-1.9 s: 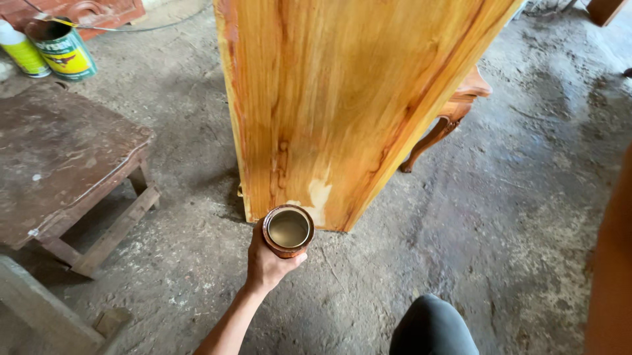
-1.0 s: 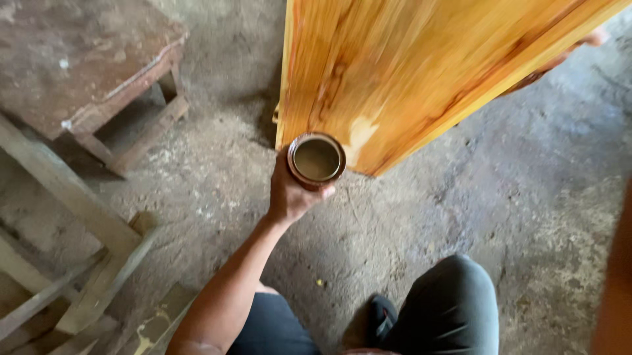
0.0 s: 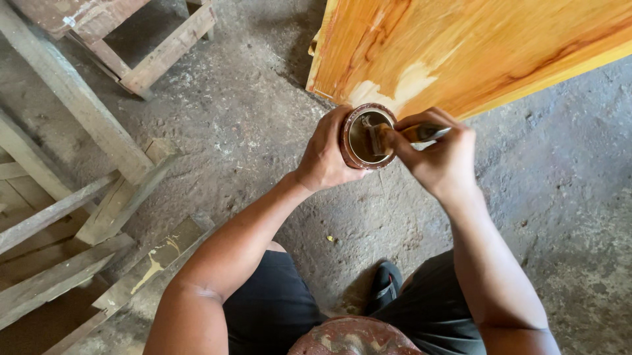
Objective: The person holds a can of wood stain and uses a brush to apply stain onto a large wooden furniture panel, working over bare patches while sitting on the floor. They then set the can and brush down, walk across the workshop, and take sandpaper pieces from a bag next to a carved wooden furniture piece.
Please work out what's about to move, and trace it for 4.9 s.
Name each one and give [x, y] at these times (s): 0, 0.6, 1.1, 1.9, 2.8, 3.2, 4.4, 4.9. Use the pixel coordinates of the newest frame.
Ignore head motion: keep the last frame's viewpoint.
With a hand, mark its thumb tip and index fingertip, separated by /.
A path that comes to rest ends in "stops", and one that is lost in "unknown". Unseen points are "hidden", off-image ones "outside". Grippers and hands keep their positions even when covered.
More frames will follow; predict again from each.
orange-brown can of wood stain: [369, 136] [356, 120] [341, 102] [317, 111] [304, 115] [303, 113] [286, 110] [274, 112]
paintbrush with yellow and black handle: [400, 135] [433, 128] [539, 70] [500, 60] [384, 126] [365, 122] [395, 80] [360, 92]
left hand: [369, 166]/[349, 108] [366, 150]/[336, 95] [353, 135]/[314, 81] [336, 148]/[292, 91] [323, 150]/[275, 98] [323, 149]/[275, 95] [309, 144]/[257, 96] [297, 145]/[242, 95]
right hand: [391, 135]/[399, 128] [438, 120]/[444, 120] [529, 89]/[535, 87] [465, 97]/[463, 93] [386, 136]/[381, 133] [366, 137]/[366, 134] [390, 97]/[385, 91] [360, 110]/[354, 101]

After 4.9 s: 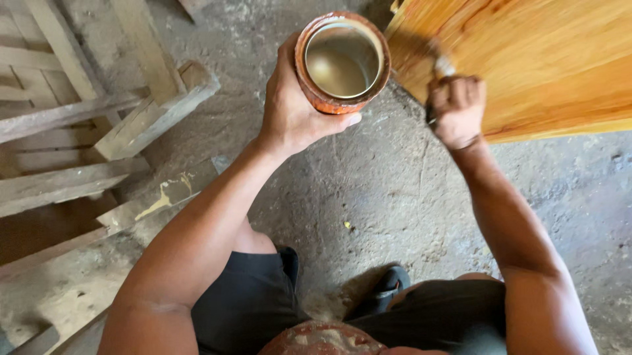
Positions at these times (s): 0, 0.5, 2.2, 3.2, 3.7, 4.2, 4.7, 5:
orange-brown can of wood stain: [343, 62] [332, 70] hidden hidden hidden hidden hidden hidden
paintbrush with yellow and black handle: [441, 71] [391, 79] hidden hidden hidden hidden hidden hidden
right hand: [433, 93]/[430, 80] [384, 98]/[383, 92] unknown

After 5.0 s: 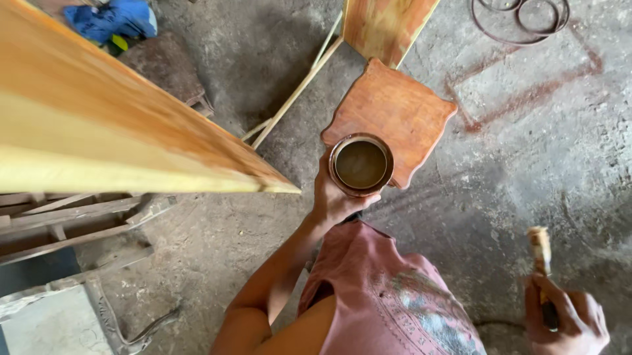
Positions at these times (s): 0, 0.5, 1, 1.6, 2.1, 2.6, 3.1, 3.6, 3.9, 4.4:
orange-brown can of wood stain: [360, 165] [373, 141] [367, 154] [396, 192] [382, 216] [382, 131] [300, 32] outside outside outside
paintbrush with yellow and black handle: [543, 271] [440, 138] [369, 146] [378, 200] [368, 241] [364, 139] [285, 32] outside outside outside
small carved wooden side table: [392, 118] [392, 118] [392, 118] [392, 118] [392, 113] [466, 116] [480, 110] [480, 110] [480, 110] hidden
left hand: [381, 195]/[344, 144] [393, 167]/[354, 124] [402, 168]/[339, 144] [437, 209]/[355, 215] [415, 230]/[363, 239] [417, 148]/[348, 147] [319, 44]/[259, 30] outside outside outside
right hand: [533, 286]/[540, 279] [446, 169]/[439, 154] [444, 160]/[437, 142] [431, 129]/[432, 137] [423, 111]/[424, 116] [510, 102]/[512, 106] [504, 111]/[519, 106] [415, 78]/[416, 70] outside outside

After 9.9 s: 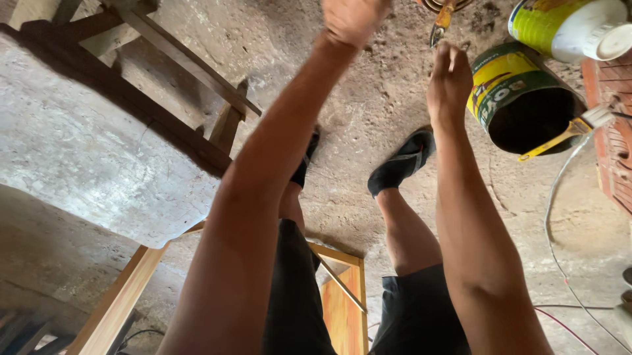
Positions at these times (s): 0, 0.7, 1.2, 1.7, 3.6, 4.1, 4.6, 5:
right hand: outside/[443, 8] [365, 201]/[374, 179] outside outside unknown

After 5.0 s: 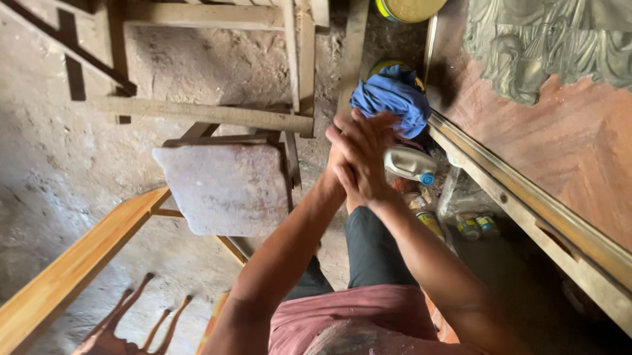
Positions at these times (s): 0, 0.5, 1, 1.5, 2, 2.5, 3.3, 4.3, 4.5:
left hand: [367, 121]/[382, 109] [230, 322]/[232, 309] outside outside outside outside outside outside outside
right hand: [344, 152]/[342, 123] [283, 313]/[278, 313] outside outside outside outside outside outside outside

